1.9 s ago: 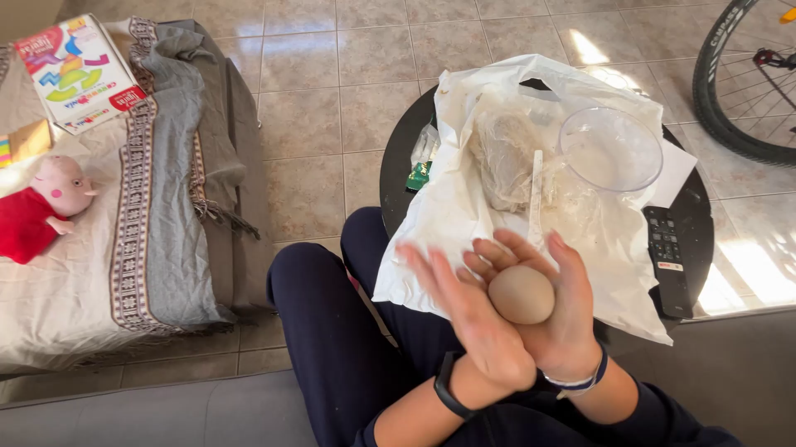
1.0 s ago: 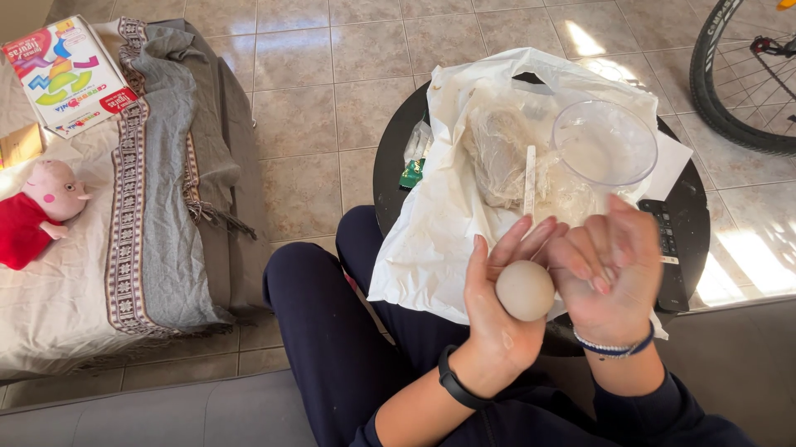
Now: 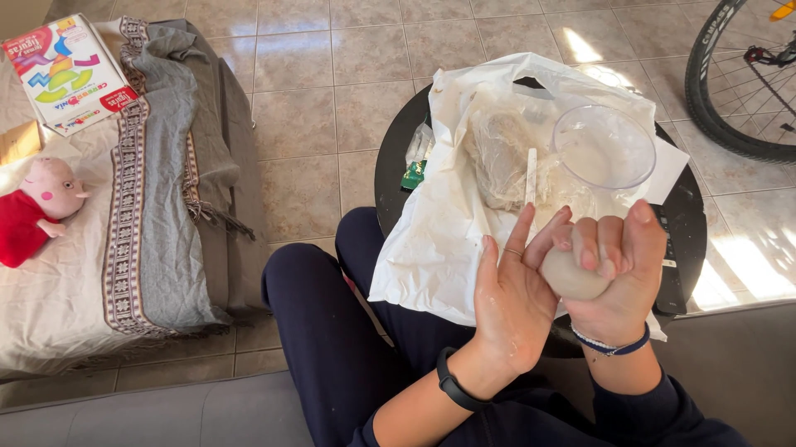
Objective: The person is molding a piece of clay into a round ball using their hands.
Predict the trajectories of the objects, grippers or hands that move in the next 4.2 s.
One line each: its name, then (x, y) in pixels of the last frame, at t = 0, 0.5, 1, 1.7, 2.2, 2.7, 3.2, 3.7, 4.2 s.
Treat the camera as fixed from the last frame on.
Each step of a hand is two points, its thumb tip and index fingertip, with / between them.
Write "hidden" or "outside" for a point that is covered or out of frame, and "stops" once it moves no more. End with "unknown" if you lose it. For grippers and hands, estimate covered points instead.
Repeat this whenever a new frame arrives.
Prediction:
gray clay ball: (576, 269) (513, 280) (542, 276) (579, 265) (519, 275) (606, 279) (598, 264) (551, 274) (531, 286)
left hand: (484, 233)/(536, 203) (464, 237)/(516, 219) (428, 431)/(521, 359) (478, 235)/(530, 204) (479, 232)/(516, 200) (483, 242)/(517, 194) (482, 232)/(529, 197) (488, 231)/(547, 204) (534, 270)/(462, 216)
right hand: (645, 210)/(624, 263) (686, 201)/(657, 263) (552, 239)/(541, 251) (644, 206)/(642, 266) (672, 242)/(614, 224) (670, 264)/(635, 265) (646, 196)/(665, 258) (721, 205)/(667, 271) (602, 234)/(509, 200)

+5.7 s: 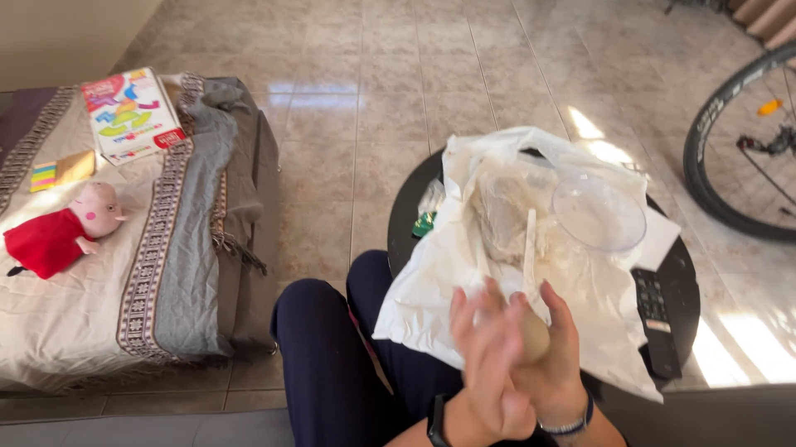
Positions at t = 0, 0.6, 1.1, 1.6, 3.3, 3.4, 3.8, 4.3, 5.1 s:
gray clay ball: (526, 335) (569, 338) (525, 342) (512, 345) (494, 345) (499, 342) (482, 326) (478, 361) (503, 324)
left hand: (513, 394)/(514, 331) (493, 296)/(536, 277) (497, 294)/(526, 313) (497, 421)/(468, 309) (513, 321)/(473, 301) (510, 323)/(499, 287) (427, 320)/(445, 259) (417, 358)/(436, 273) (408, 364)/(407, 286)
right hand: (552, 285)/(509, 287) (602, 287)/(618, 337) (635, 358)/(573, 333) (544, 302)/(497, 293) unknown

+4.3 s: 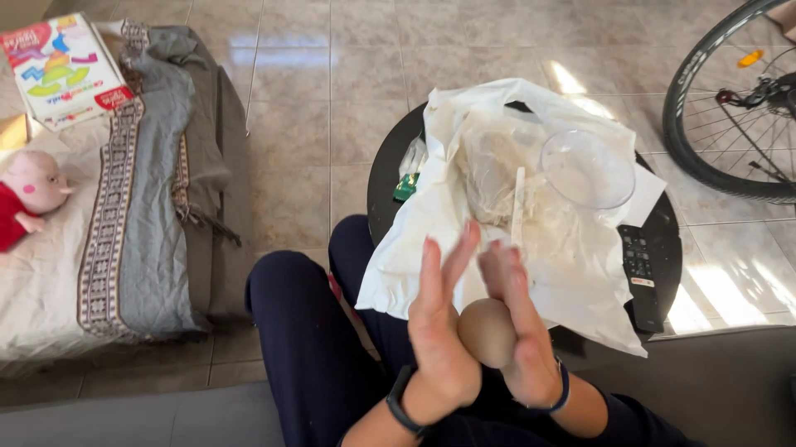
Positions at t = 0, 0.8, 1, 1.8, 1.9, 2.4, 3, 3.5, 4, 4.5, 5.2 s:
gray clay ball: (488, 333) (504, 290) (517, 284) (477, 297) (483, 300) (493, 309) (534, 293) (520, 279) (503, 309) (497, 323) (504, 334)
left hand: (426, 335)/(441, 241) (413, 340)/(407, 255) (424, 277)/(436, 222) (445, 248)/(475, 224) (451, 257)/(474, 224) (491, 361)/(515, 312) (456, 251)/(500, 229) (458, 251)/(505, 232) (419, 271)/(432, 202) (435, 253)/(490, 209) (474, 316)/(488, 240)
right hand: (539, 338)/(521, 256) (536, 237)/(515, 264) (570, 226)/(549, 274) (559, 252)/(509, 222) (523, 256)/(473, 232) (513, 258)/(494, 274) (617, 224)/(593, 282) (585, 281)/(576, 262) (500, 310)/(492, 283) (548, 363)/(492, 290) (526, 281)/(519, 247)

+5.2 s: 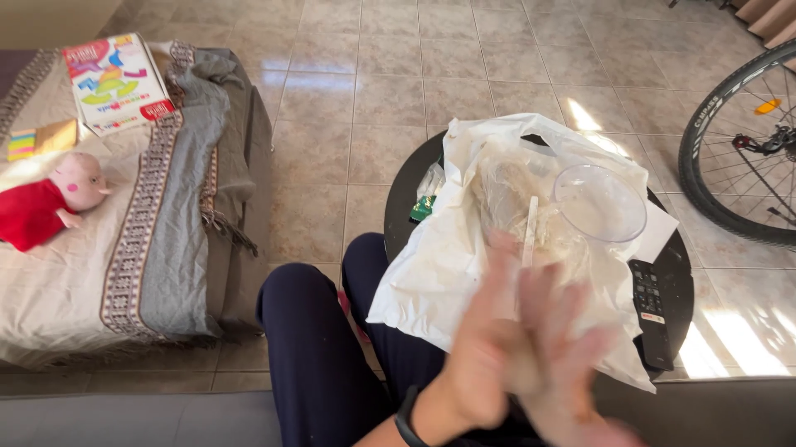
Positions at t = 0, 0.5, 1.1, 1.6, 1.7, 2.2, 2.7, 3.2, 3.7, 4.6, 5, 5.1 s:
gray clay ball: (520, 363) (521, 369) (499, 339) (490, 332) (497, 329) (489, 325) (508, 334) (492, 342) (495, 331) (501, 308) (507, 313) (517, 319)
left hand: (492, 339)/(507, 267) (606, 375)/(592, 295) (491, 331)/(471, 259) (425, 324)/(460, 260) (439, 312)/(475, 250) (411, 268)/(438, 223) (446, 271)/(486, 227) (437, 265)/(468, 220) (617, 341)/(577, 248) (455, 308)/(447, 228) (463, 301)/(466, 236) (467, 304)/(472, 239)
right hand: (544, 314)/(537, 277) (640, 387)/(613, 277) (605, 394)/(593, 273) (601, 350)/(565, 252) (636, 330)/(601, 234) (549, 329)/(508, 255) (500, 321)/(490, 307) (528, 342)/(490, 299) (636, 355)/(600, 260) (609, 361)/(559, 251) (636, 353)/(576, 233) (629, 336)/(585, 227)

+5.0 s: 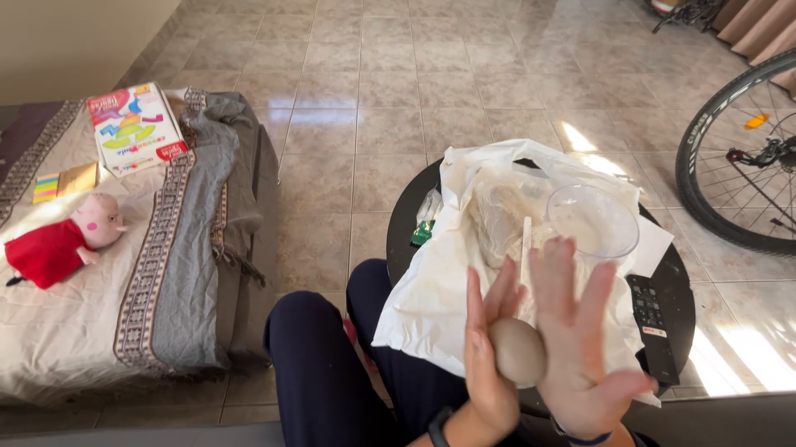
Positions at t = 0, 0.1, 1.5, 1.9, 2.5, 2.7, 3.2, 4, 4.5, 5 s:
gray clay ball: (516, 353) (527, 359) (532, 342) (504, 337) (542, 342) (543, 340) (520, 348) (535, 367) (528, 353) (550, 359)
left hand: (471, 340)/(472, 273) (476, 344)/(478, 277) (490, 296)/(524, 295) (474, 296)/(499, 297) (449, 334)/(479, 299) (465, 301)/(493, 268) (473, 302)/(514, 293) (459, 291)/(486, 244) (492, 301)/(537, 285) (505, 319)/(524, 273)
right hand: (650, 396)/(581, 270) (641, 378)/(590, 263) (573, 349)/(558, 351) (591, 286)/(544, 259) (560, 281)/(553, 320) (586, 282)/(572, 327) (595, 322)/(551, 317) (492, 361)/(505, 324) (509, 340)/(531, 328) (573, 366)/(600, 285)

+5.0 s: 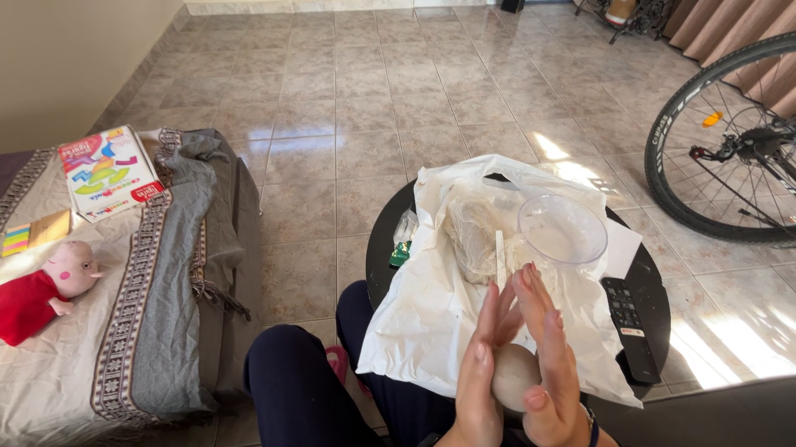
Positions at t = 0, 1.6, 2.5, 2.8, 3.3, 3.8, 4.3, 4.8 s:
gray clay ball: (515, 377) (478, 371) (458, 383) (466, 381) (469, 398) (460, 382) (483, 373) (455, 391)
left hand: (470, 338)/(488, 288) (415, 352)/(420, 278) (367, 362)/(349, 294) (389, 342)/(377, 277) (414, 384)/(382, 337) (450, 371)/(407, 311) (446, 337)/(430, 289) (378, 373)/(391, 307)
right hand: (536, 384)/(554, 300) (524, 334)/(506, 276) (506, 392)/(488, 309) (517, 355)/(494, 312) (491, 341)/(472, 304) (502, 360)/(501, 297) (551, 383)/(541, 309) (417, 356)/(442, 295)

